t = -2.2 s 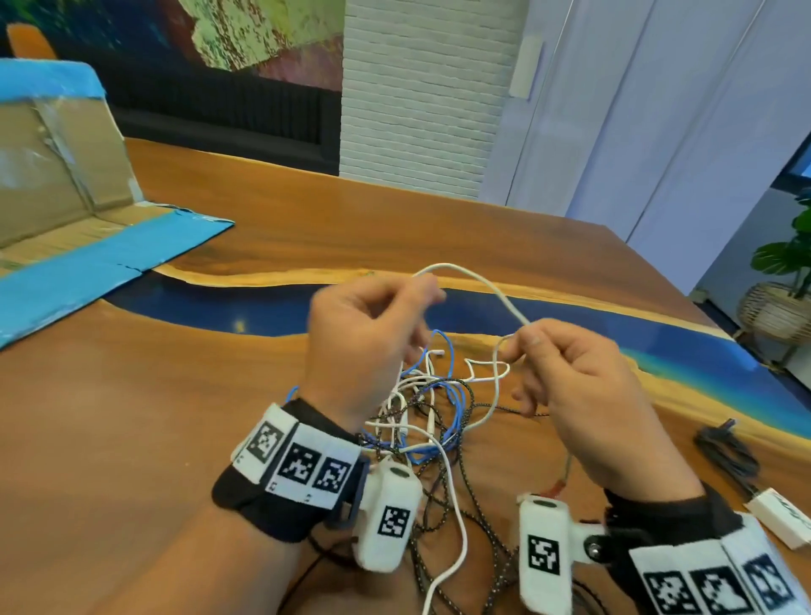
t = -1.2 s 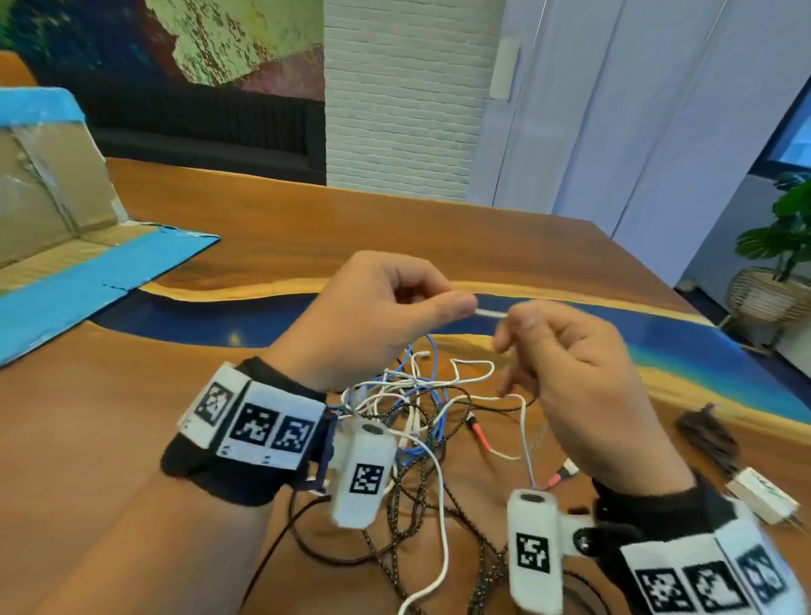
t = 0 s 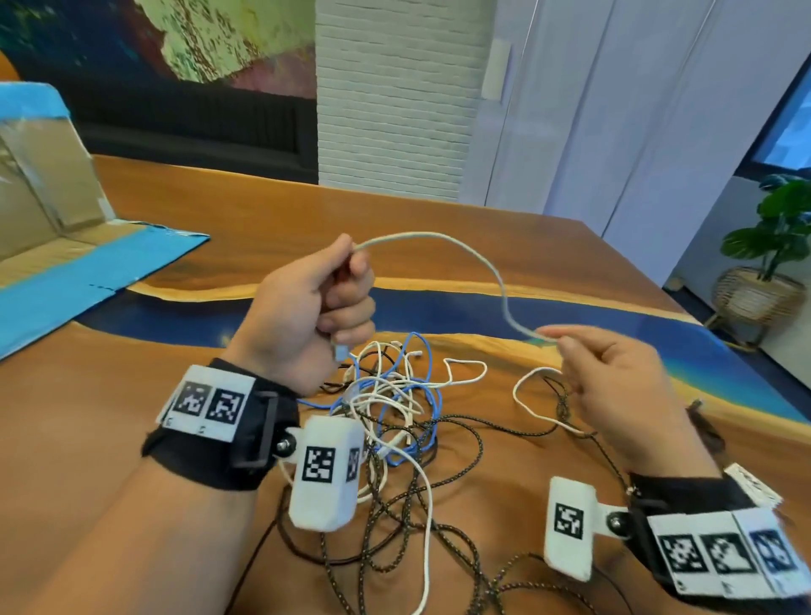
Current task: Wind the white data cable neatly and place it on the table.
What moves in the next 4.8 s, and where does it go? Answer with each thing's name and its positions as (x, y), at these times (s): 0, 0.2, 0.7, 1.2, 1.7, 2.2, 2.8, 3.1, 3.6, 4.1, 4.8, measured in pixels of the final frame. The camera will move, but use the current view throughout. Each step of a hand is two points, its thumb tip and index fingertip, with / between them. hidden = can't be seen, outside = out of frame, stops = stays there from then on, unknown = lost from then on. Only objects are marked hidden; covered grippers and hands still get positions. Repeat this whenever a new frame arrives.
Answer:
white cable with red connectors: (499, 281) (435, 339) (506, 352) (436, 394) (459, 357) (469, 383) (473, 371) (471, 373) (463, 407) (492, 401) (455, 382)
left hand: (347, 236)/(359, 269) (335, 229)/(369, 214) (463, 350)/(481, 397) (436, 343)/(455, 333) (431, 321)/(472, 320) (475, 372)/(479, 407) (443, 320)/(447, 364) (450, 330)/(461, 365) (476, 354)/(494, 396) (483, 359)/(498, 393) (439, 325)/(433, 370)
right hand: (567, 336)/(539, 331) (495, 390)/(476, 397) (541, 337)/(523, 351) (447, 414)/(445, 439) (487, 377)/(457, 365) (494, 382)/(483, 389) (474, 380)/(456, 382) (502, 363)/(478, 343) (500, 366)/(484, 361) (564, 327)/(555, 317) (455, 386)/(445, 385)

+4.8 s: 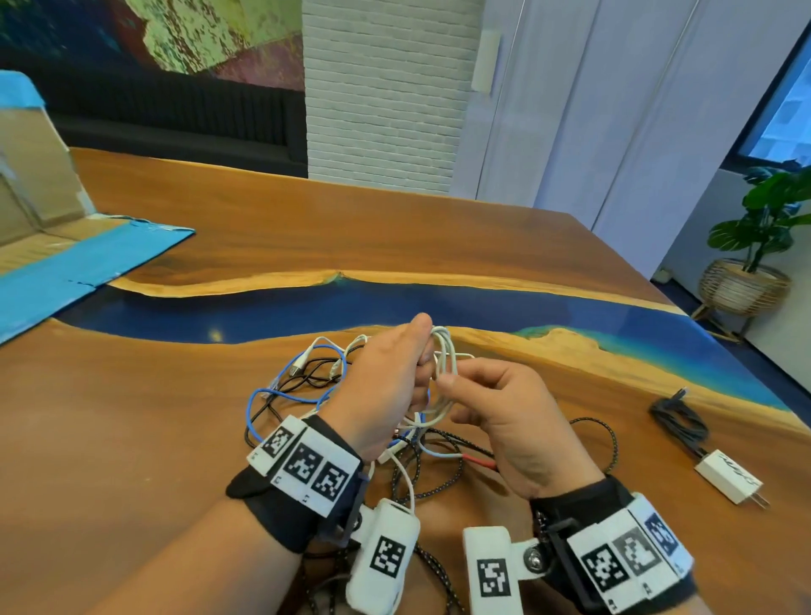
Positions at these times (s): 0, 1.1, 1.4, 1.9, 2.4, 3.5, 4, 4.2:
white cable with red connectors: (440, 374) (447, 395) (459, 406) (443, 378) (440, 375) (453, 368) (428, 356) (422, 348)
left hand: (424, 317)/(417, 362) (434, 335)/(433, 376) (451, 343)/(453, 388) (419, 331)/(441, 363) (413, 310)/(429, 352) (422, 318)/(439, 354) (380, 308)/(398, 337) (370, 305)/(388, 333)
right hand: (440, 378)/(430, 377) (443, 390)/(458, 363) (430, 394)/(451, 353) (518, 360)/(486, 324) (466, 380)/(463, 379) (454, 372)/(461, 316) (482, 369)/(467, 356) (486, 357)/(468, 339)

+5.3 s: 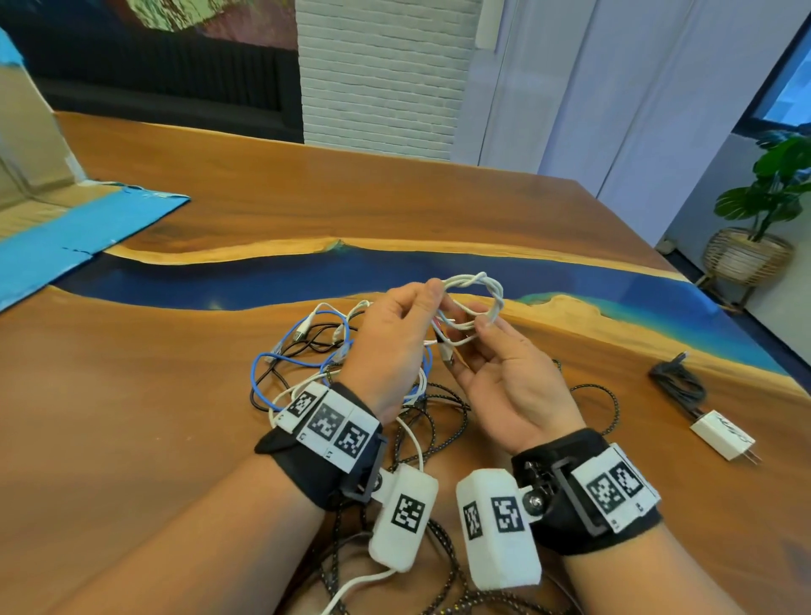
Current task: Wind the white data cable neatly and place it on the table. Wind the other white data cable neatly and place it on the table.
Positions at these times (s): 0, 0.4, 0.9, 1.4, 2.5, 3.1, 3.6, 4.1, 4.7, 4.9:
white cable with red connectors: (468, 304) (448, 317) (464, 307) (472, 310) (478, 318) (458, 342) (466, 347) (472, 346) (665, 404) (665, 398)
left hand: (437, 282)/(463, 315) (413, 284)/(426, 304) (446, 316)/(434, 311) (451, 323)/(459, 314) (472, 327)/(478, 314) (449, 312)/(461, 342) (461, 318)/(471, 315) (452, 309)/(469, 321) (437, 309)/(454, 317) (432, 309)/(451, 317)
right hand: (476, 320)/(459, 306) (453, 340)/(437, 329) (476, 325)/(461, 322) (479, 325)/(458, 314) (474, 326)/(457, 318) (462, 323)/(469, 298) (497, 302)/(490, 302) (500, 317)/(498, 315) (659, 370)/(657, 376) (658, 369)/(651, 375)

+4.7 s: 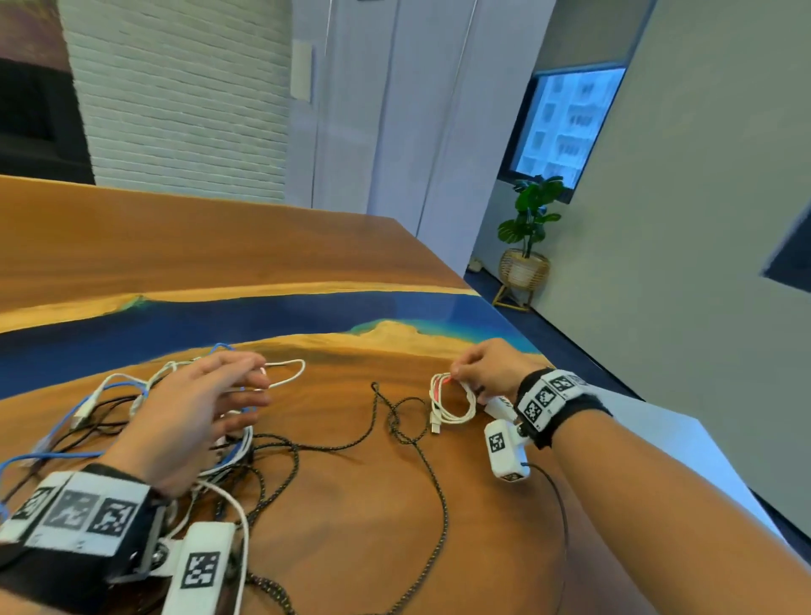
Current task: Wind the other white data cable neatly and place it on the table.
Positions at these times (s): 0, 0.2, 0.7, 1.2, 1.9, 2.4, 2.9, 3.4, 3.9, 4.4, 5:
white cable with red connectors: (451, 399) (454, 394) (429, 398) stops
plain white data cable: (236, 507) (236, 507) (236, 507) (214, 475) (277, 331) (251, 362) (319, 336) (273, 403) (320, 341) (258, 366) (258, 403)
left hand: (246, 359)/(267, 364) (242, 360)/(264, 365) (222, 355)/(242, 359) (196, 343)/(211, 348) (244, 362)/(265, 372) (221, 344)/(251, 347) (219, 348)/(236, 366) (260, 367)/(271, 386) (253, 376)/(266, 400) (136, 308)/(182, 292) (261, 366)/(290, 375)
right hand: (454, 372)/(453, 377) (455, 371)/(452, 377) (386, 347)/(385, 348) (248, 438)/(238, 445) (357, 306)/(350, 309) (299, 369)/(313, 317) (410, 343)/(408, 312) (273, 367)/(260, 360) (394, 307)/(386, 304) (310, 377)/(292, 379) (277, 382)/(270, 391)

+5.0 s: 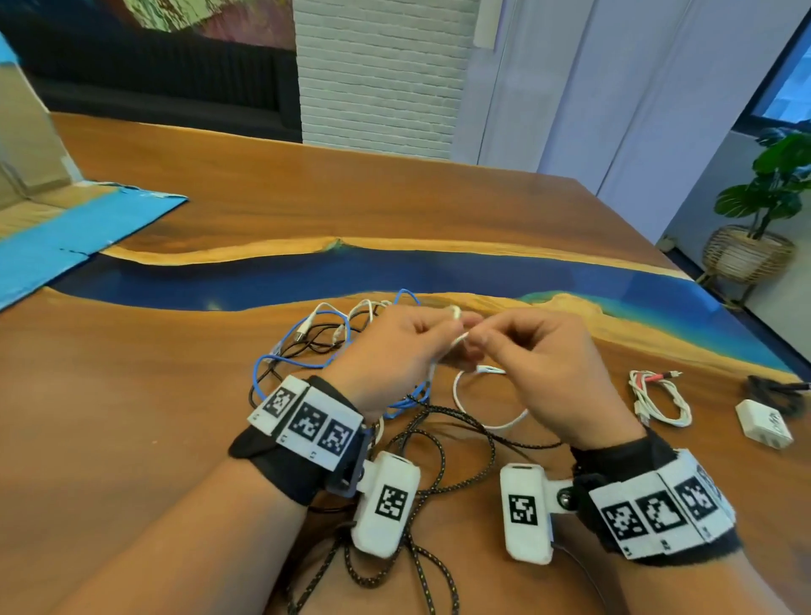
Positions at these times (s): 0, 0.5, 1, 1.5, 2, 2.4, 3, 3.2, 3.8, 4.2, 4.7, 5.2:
plain white data cable: (459, 355) (457, 331) (480, 326) (422, 281) (383, 311) (478, 331) (460, 338) (455, 331) (455, 334) (461, 333) (459, 335) (456, 329)
left hand: (456, 318)/(483, 333) (424, 280)/(458, 274) (457, 326)/(479, 358) (344, 254)/(381, 248) (324, 257)/(350, 244) (463, 318)/(489, 357) (442, 291)/(448, 334) (437, 291)/(445, 334) (431, 289)/(440, 329) (436, 298)/(458, 337) (432, 287)/(447, 319) (430, 291)/(446, 316)
right hand: (472, 338)/(466, 345) (474, 331)/(449, 313) (506, 311)/(491, 307) (516, 310)/(484, 355) (451, 378)/(432, 375) (503, 310)/(501, 320) (474, 321)/(448, 325) (465, 332)/(452, 318) (470, 341)/(474, 323) (557, 291)/(538, 307) (477, 336)/(465, 330) (456, 340)/(435, 342)

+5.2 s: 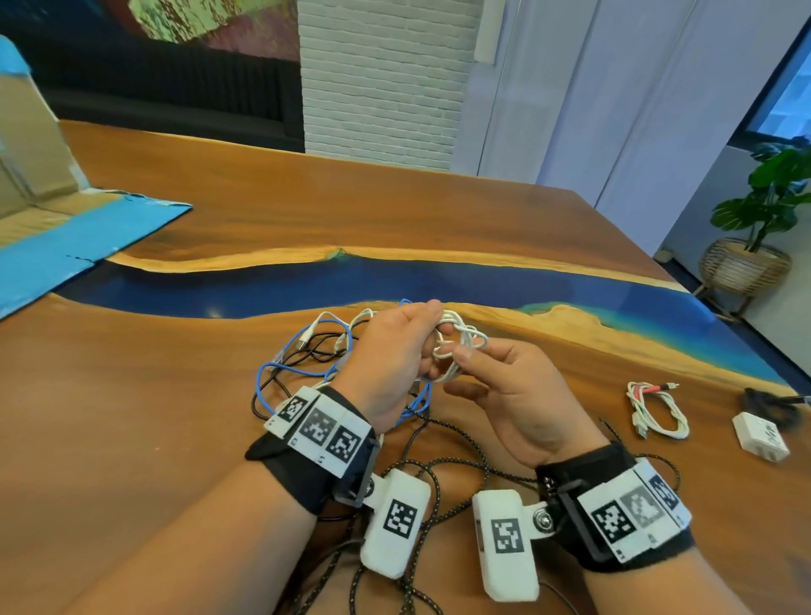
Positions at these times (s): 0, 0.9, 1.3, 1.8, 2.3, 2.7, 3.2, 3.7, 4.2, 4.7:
plain white data cable: (457, 340) (439, 330) (441, 324) (449, 318) (452, 320) (454, 328) (461, 341) (455, 340) (473, 336) (570, 286)
left hand: (433, 302)/(448, 327) (406, 291)/(424, 320) (408, 285)/(431, 310) (413, 287)/(439, 311) (432, 304)/(452, 307) (435, 309)/(455, 328) (444, 319)/(457, 345) (439, 320)/(464, 327) (447, 303)/(470, 326) (439, 313)/(457, 306)
right hand: (458, 352)/(437, 352) (473, 364)/(463, 371) (455, 353)/(443, 348) (450, 341)/(441, 345) (462, 335)/(469, 299) (445, 359)/(468, 298) (444, 389)/(451, 301) (456, 361)/(469, 295) (495, 342)/(485, 301) (606, 296)/(591, 260)

